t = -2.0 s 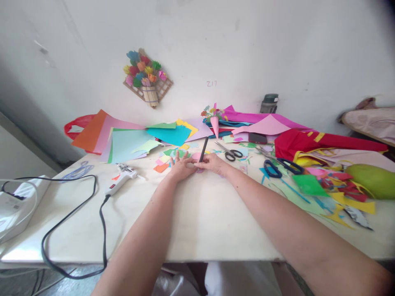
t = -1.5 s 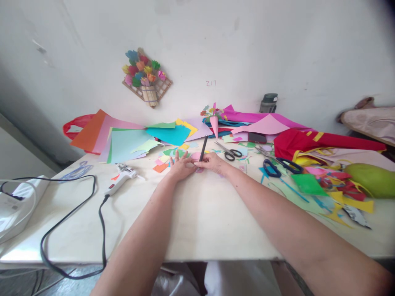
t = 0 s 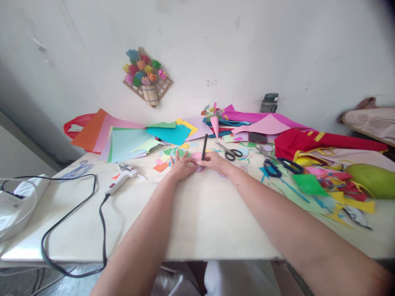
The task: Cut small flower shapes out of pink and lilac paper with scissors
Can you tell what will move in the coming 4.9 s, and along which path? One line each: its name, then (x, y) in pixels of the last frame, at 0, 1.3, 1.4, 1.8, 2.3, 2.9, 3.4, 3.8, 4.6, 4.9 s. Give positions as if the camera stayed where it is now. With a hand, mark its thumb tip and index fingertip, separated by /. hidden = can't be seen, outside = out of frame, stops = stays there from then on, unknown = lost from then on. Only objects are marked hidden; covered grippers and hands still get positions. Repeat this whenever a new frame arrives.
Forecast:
left hand: (197, 167)/(196, 166) (189, 165)/(195, 163) stops

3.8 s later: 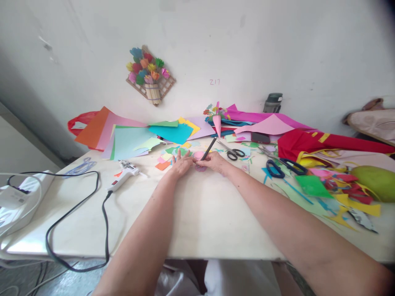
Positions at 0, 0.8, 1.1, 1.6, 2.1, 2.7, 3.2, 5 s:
black pen: (209, 150) (208, 149) (210, 147) (227, 142) (225, 149) (226, 149) (232, 147) (222, 154)
small lilac paper cutout: (201, 168) (201, 168) (200, 167) (202, 166) (202, 166) (201, 160) (206, 148) hidden
left hand: (190, 164)/(196, 162) (191, 165)/(196, 163) (193, 165)/(198, 163) (204, 170)/(195, 168) (202, 169)/(195, 166) (205, 165)/(196, 159) (204, 165)/(197, 161) unknown
right hand: (195, 164)/(195, 164) (195, 165)/(196, 165) (195, 162)/(197, 163) (203, 149)/(204, 152) (204, 156)/(202, 153) (199, 156)/(202, 157) (208, 145)/(209, 151) (233, 150)/(230, 145)

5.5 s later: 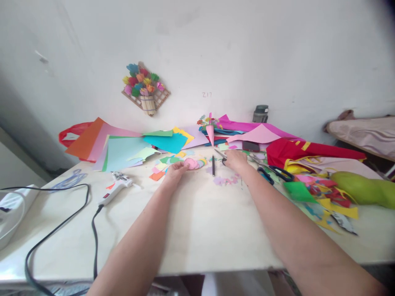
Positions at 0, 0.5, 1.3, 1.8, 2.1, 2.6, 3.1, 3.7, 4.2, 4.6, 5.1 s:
black-handled scissors: (223, 157) (207, 158) (193, 166) (194, 168) stops
right hand: (228, 161)/(225, 157) (201, 158)/(200, 156) (187, 169)/(190, 171) (188, 169)/(191, 171) (188, 169)/(191, 172) (188, 169)/(192, 172) (188, 170)/(193, 173) stops

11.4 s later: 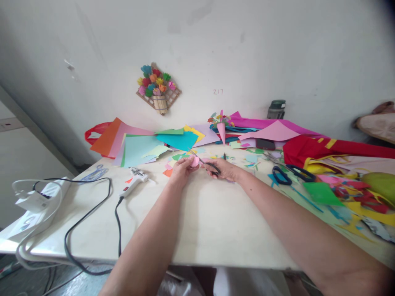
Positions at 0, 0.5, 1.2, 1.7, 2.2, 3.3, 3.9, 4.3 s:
small pink paper piece: (195, 162) (196, 163) (196, 163) (195, 163) (195, 174) (191, 187) (189, 187) (197, 169)
left hand: (195, 156)/(192, 160) (197, 157)/(194, 161) (197, 157)/(194, 161) (196, 157)/(194, 160) (197, 160)/(195, 162) (195, 185)/(192, 178) (194, 187)/(189, 182) (202, 166)/(193, 167)

